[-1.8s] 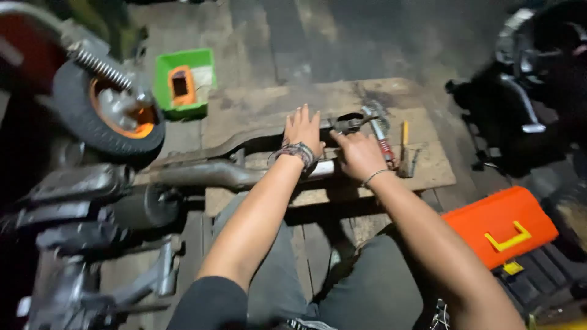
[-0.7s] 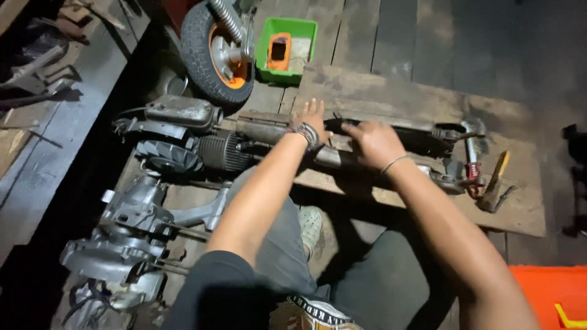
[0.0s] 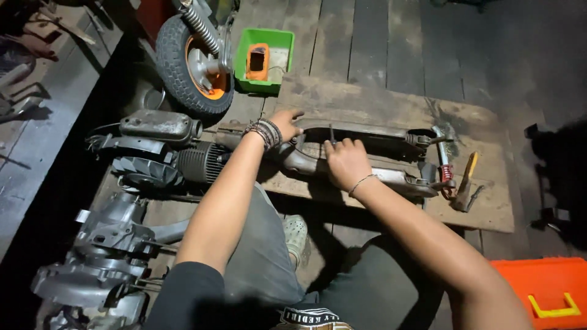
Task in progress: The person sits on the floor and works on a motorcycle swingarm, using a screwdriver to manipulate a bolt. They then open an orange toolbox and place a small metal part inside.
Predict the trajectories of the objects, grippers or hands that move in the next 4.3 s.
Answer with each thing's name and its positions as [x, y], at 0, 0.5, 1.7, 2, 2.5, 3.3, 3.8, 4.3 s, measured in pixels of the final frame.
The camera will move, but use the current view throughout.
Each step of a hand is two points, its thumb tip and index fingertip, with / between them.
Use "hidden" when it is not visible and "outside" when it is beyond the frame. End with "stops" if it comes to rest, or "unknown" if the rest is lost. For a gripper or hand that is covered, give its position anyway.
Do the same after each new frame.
black-handled screwdriver: [332, 138] [309, 128] hidden hidden [328, 129] [346, 128] [358, 127] [373, 129]
left hand: [305, 130]/[299, 110] [305, 129]/[295, 134] [296, 129]/[300, 126] [299, 130]/[300, 128] [323, 131]/[322, 129] [339, 129]/[337, 131] [350, 130]/[350, 130] [364, 132]/[365, 132]
right hand: [331, 160]/[326, 145] [314, 167]/[309, 135] [366, 154]/[369, 129] [366, 154]/[368, 130] [373, 158]/[373, 134] [381, 163]/[384, 136] [392, 160]/[396, 135] [396, 159]/[398, 139]

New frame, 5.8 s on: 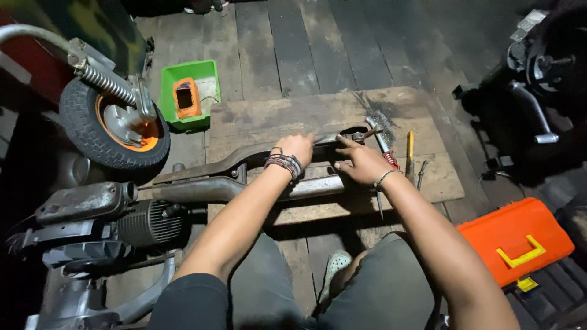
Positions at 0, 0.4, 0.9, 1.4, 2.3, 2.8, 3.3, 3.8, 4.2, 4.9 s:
black-handled screwdriver: [315, 141] [311, 141] [297, 144] [291, 143] [287, 149] [279, 149] [278, 148] [276, 147] [285, 146] [315, 145]
left hand: [307, 144]/[308, 144] [304, 146]/[305, 148] [290, 149]/[291, 148] [283, 148]/[285, 146] [280, 153]/[280, 151] [275, 152]/[270, 153] [272, 152]/[269, 154] [270, 152]/[268, 152] [280, 151]/[277, 153] [308, 149]/[309, 147]

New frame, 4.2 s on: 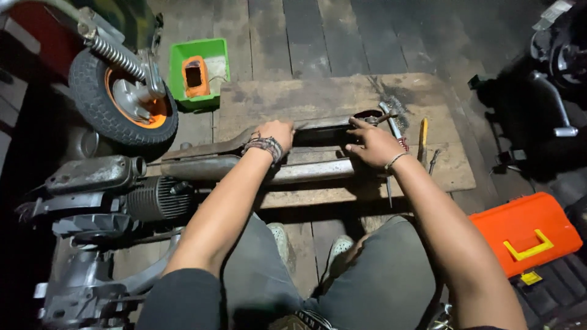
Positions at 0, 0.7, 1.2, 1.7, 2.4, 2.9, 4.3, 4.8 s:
black-handled screwdriver: [296, 126] [326, 127] [328, 124] [324, 122] [333, 123] [331, 123] [277, 129] [266, 136]
left hand: [291, 131]/[288, 134] [320, 131]/[320, 129] [321, 128]/[321, 131] [315, 127]/[317, 126] [324, 126]/[325, 129] [323, 126]/[324, 128] [273, 132]/[271, 133] [260, 138]/[258, 139]
right hand: [348, 149]/[346, 134] [349, 153]/[345, 138] [348, 153]/[345, 138] [349, 152]/[346, 138] [351, 152]/[346, 138] [350, 151]/[347, 137] [331, 156]/[325, 124] [316, 151]/[312, 130]

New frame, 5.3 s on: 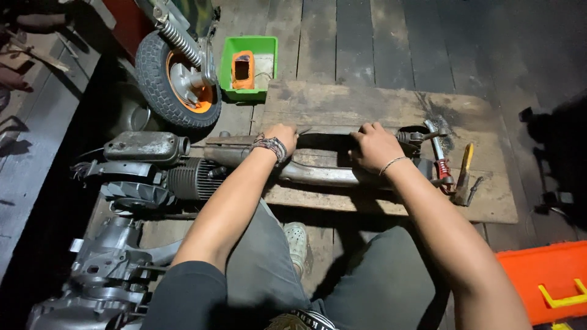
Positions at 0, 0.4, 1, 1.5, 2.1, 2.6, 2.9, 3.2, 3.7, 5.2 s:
black-handled screwdriver: [301, 133] [312, 134] [315, 133] [317, 133] [321, 126] [325, 120] [363, 124] [419, 114] [552, 172] [463, 174]
left hand: [296, 135]/[292, 137] [306, 138]/[303, 140] [310, 135]/[304, 141] [312, 136]/[306, 143] [261, 135]/[257, 143] [329, 102]/[318, 92] [360, 100]/[355, 107] [368, 106]/[369, 107] [369, 126]/[369, 124] [348, 162]/[349, 137]
right hand: [354, 159]/[354, 137] [359, 164]/[356, 138] [359, 161]/[356, 137] [361, 162]/[356, 137] [355, 153]/[358, 137] [377, 141]/[388, 113] [364, 153]/[366, 134] [409, 133]/[415, 120] [531, 181]/[542, 174] [476, 193]/[475, 199]

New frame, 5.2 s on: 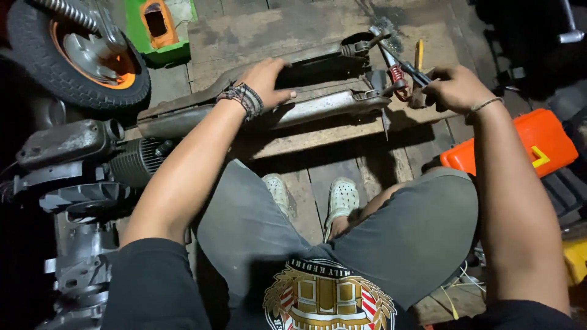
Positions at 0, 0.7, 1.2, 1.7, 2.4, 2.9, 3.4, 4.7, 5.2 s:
black-handled screwdriver: [412, 72] [404, 64] [289, 85] [284, 101] [432, 66] [455, 5] [522, 33] [508, 32] [373, 6]
left hand: [294, 93]/[289, 65] [280, 64]/[273, 48] [157, 88]/[154, 81] [172, 96]/[169, 89] [333, 64]/[333, 43] [350, 83]/[355, 45] [394, 90]/[409, 56] [437, 94]/[445, 43] [288, 16]/outside
right hand: [427, 87]/[427, 94] [420, 73]/[418, 68] [311, 87]/[311, 73] [304, 100]/[303, 86] [441, 81]/[437, 75] [451, 23]/[450, 2] [510, 46]/[515, 15] [496, 54]/[485, 65] [376, 29]/[375, 36]

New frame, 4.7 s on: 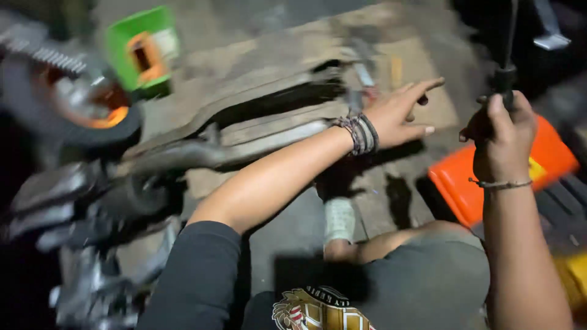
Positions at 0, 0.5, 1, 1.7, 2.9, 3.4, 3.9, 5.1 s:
black-handled screwdriver: [505, 73] [370, 42] [406, 85] [415, 128] [308, 148] [273, 160] [252, 179] [244, 186]
left hand: [434, 131]/[442, 80] [287, 51]/[280, 34] [296, 123]/[296, 102] [254, 163]/[248, 139] [179, 154]/[164, 141] [197, 151]/[176, 132] [205, 181]/[202, 168] [238, 183]/[253, 186]
right hand: [493, 95]/[484, 104] [372, 65]/[372, 69] [402, 111]/[402, 128] [407, 137]/[412, 132] [318, 164]/[329, 150] [272, 168]/[285, 163] [235, 188]/[245, 182] [239, 188]/[243, 187]

